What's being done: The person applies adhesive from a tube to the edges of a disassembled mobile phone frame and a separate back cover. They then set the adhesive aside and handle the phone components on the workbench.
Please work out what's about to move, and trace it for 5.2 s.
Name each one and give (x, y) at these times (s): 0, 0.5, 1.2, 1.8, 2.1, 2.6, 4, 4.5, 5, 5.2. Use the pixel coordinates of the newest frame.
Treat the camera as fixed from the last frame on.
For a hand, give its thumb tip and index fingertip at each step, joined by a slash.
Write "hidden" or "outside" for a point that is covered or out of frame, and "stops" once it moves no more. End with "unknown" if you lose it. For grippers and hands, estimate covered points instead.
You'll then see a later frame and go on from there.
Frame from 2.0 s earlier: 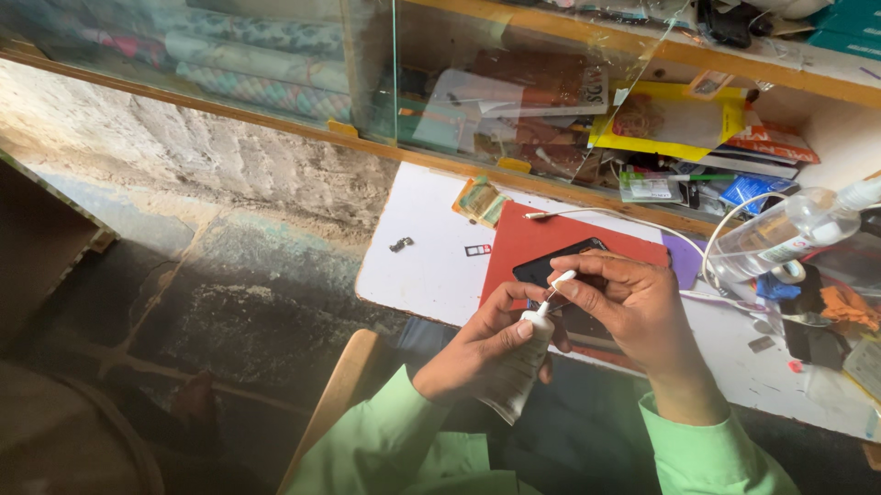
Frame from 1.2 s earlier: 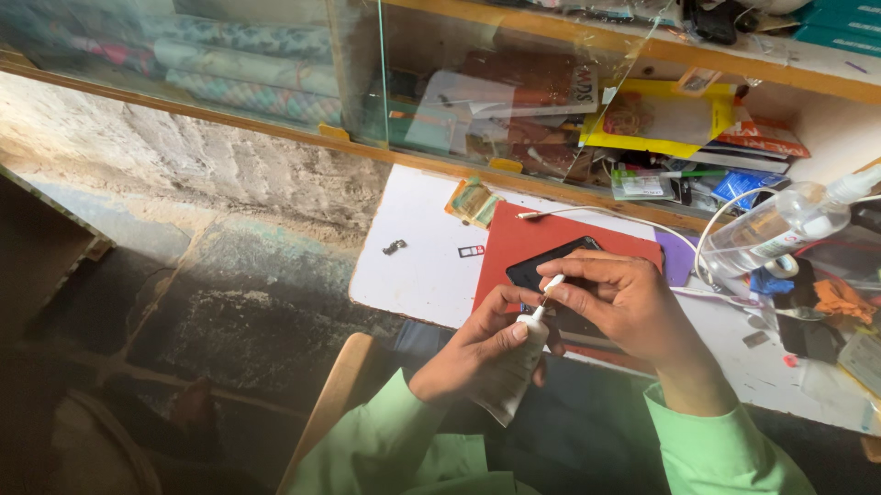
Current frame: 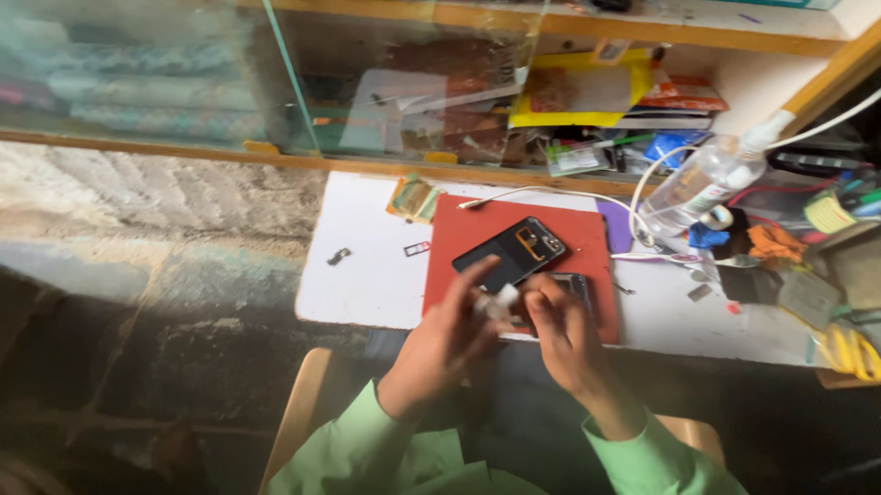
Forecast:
white adhesive tube: (493, 313) (819, 236) hidden hidden hidden hidden hidden hidden hidden hidden
small white tube cap with pin: (508, 293) (874, 174) hidden hidden hidden hidden hidden hidden hidden hidden
dark phone back cover: (509, 256) (509, 256) (509, 256) (528, 250) (528, 253) (517, 212) (673, 311) (646, 292) (629, 286) (624, 288)
left hand: (494, 333)/(486, 265) (478, 312)/(471, 290) (423, 342)/(401, 331) (542, 284)/(510, 214) (531, 285)/(512, 217) (526, 227)/(484, 173) (438, 314)/(426, 302) (467, 332)/(445, 313) (468, 326)/(457, 328) (467, 314)/(452, 316)
right hand: (529, 292)/(514, 299) (804, 271)/(828, 254) (766, 235)/(768, 229) (678, 341)/(676, 326) (686, 351)/(676, 329) (689, 362)/(673, 335) (666, 368)/(653, 325) (630, 338)/(624, 304) (621, 335)/(612, 304) (618, 336)/(608, 305)

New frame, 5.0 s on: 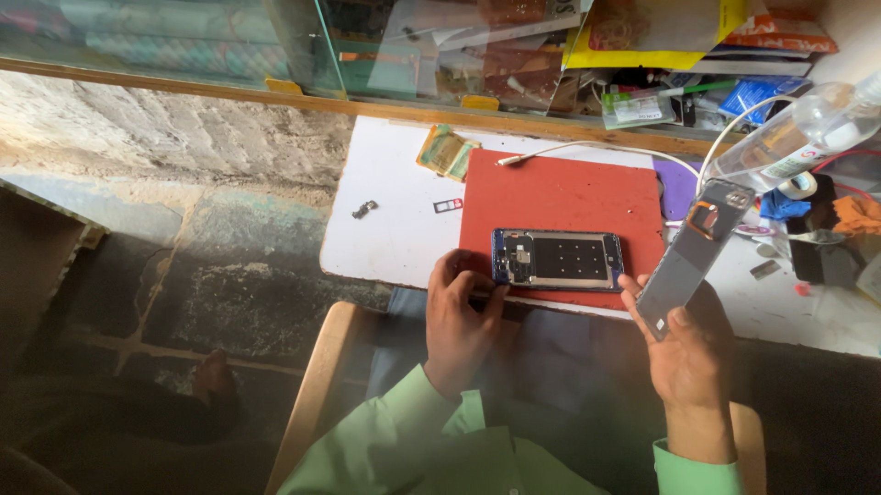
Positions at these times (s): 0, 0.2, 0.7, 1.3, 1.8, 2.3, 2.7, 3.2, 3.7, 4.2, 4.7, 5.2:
dark phone back cover: (694, 257) (687, 259) (695, 256) (695, 256) (701, 252) (746, 257) (763, 258) (617, 269) (508, 319) (441, 313) (427, 308) (430, 309)
folded banknotes: (447, 153) (447, 153) (453, 145) (378, 117) hidden hidden hidden hidden hidden hidden hidden hidden
left hand: (501, 289)/(488, 291) (500, 277)/(484, 278) (449, 162)/(420, 155) (370, 133)/(352, 123) (213, 274)/(215, 280) (302, 291)/(302, 283) (442, 405)/(455, 386) (471, 417)/(487, 384) (478, 344)/(485, 344) (424, 344)/(422, 342) (414, 341)/(415, 338) (416, 341)/(420, 341)
right hand: (678, 312)/(669, 275) (674, 314)/(664, 277) (680, 310)/(674, 275) (682, 310)/(674, 275) (686, 304)/(676, 270) (728, 311)/(713, 276) (743, 305)/(720, 275) (629, 334)/(597, 280) (566, 359)/(500, 345) (688, 262)/(691, 248) (698, 259)/(701, 249) (696, 258)/(700, 251)

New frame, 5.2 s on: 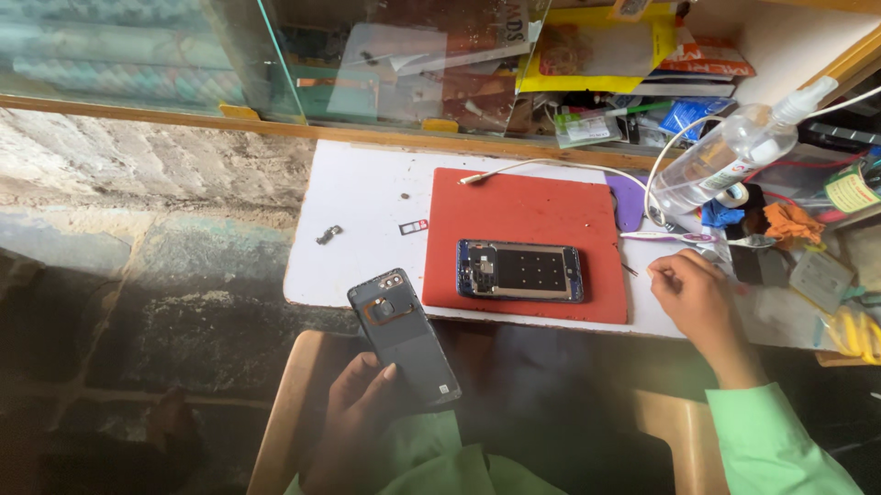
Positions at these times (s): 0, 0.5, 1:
dark phone back cover: (403, 338) (413, 338) (425, 343)
left hand: (391, 372)/(395, 372) (401, 369)/(401, 371) (412, 371)/(406, 372)

